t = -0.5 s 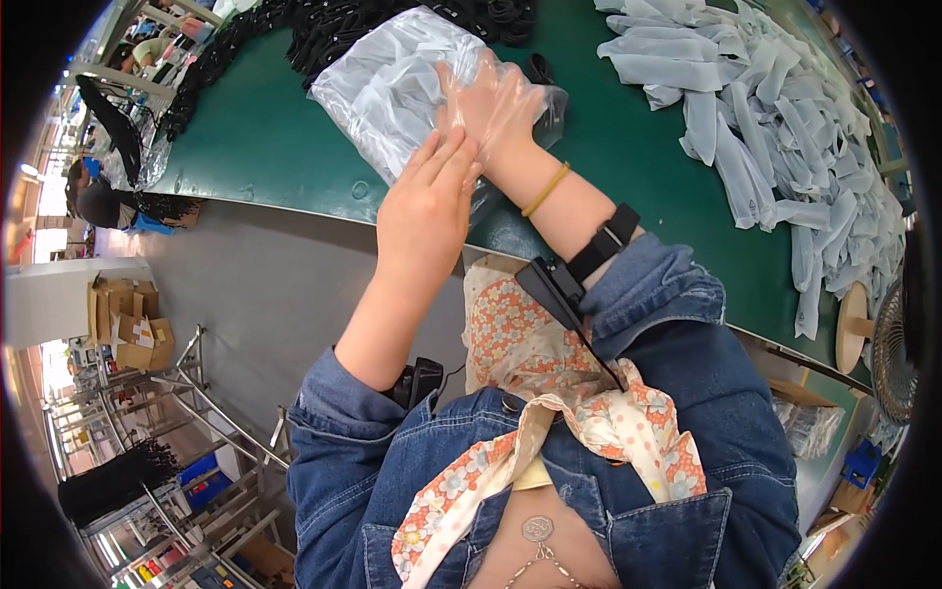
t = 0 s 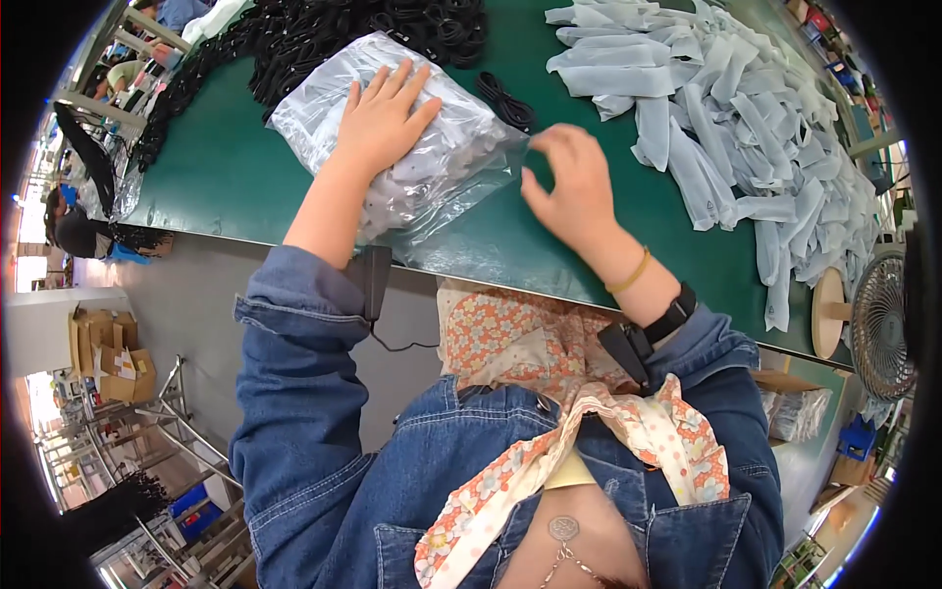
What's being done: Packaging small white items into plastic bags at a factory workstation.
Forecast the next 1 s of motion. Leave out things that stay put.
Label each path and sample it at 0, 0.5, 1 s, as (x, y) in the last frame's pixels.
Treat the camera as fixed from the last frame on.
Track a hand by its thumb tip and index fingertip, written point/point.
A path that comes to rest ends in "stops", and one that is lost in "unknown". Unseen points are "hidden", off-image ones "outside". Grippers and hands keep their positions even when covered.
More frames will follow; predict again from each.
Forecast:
clear plastic bag filled with white items: (391, 135) (395, 134) (737, 249)
left hand: (438, 109)/(424, 70) (351, 251)/(344, 260) outside/(472, 8)
right hand: (519, 173)/(523, 139) (522, 139)/(535, 144) (826, 230)/(829, 260)

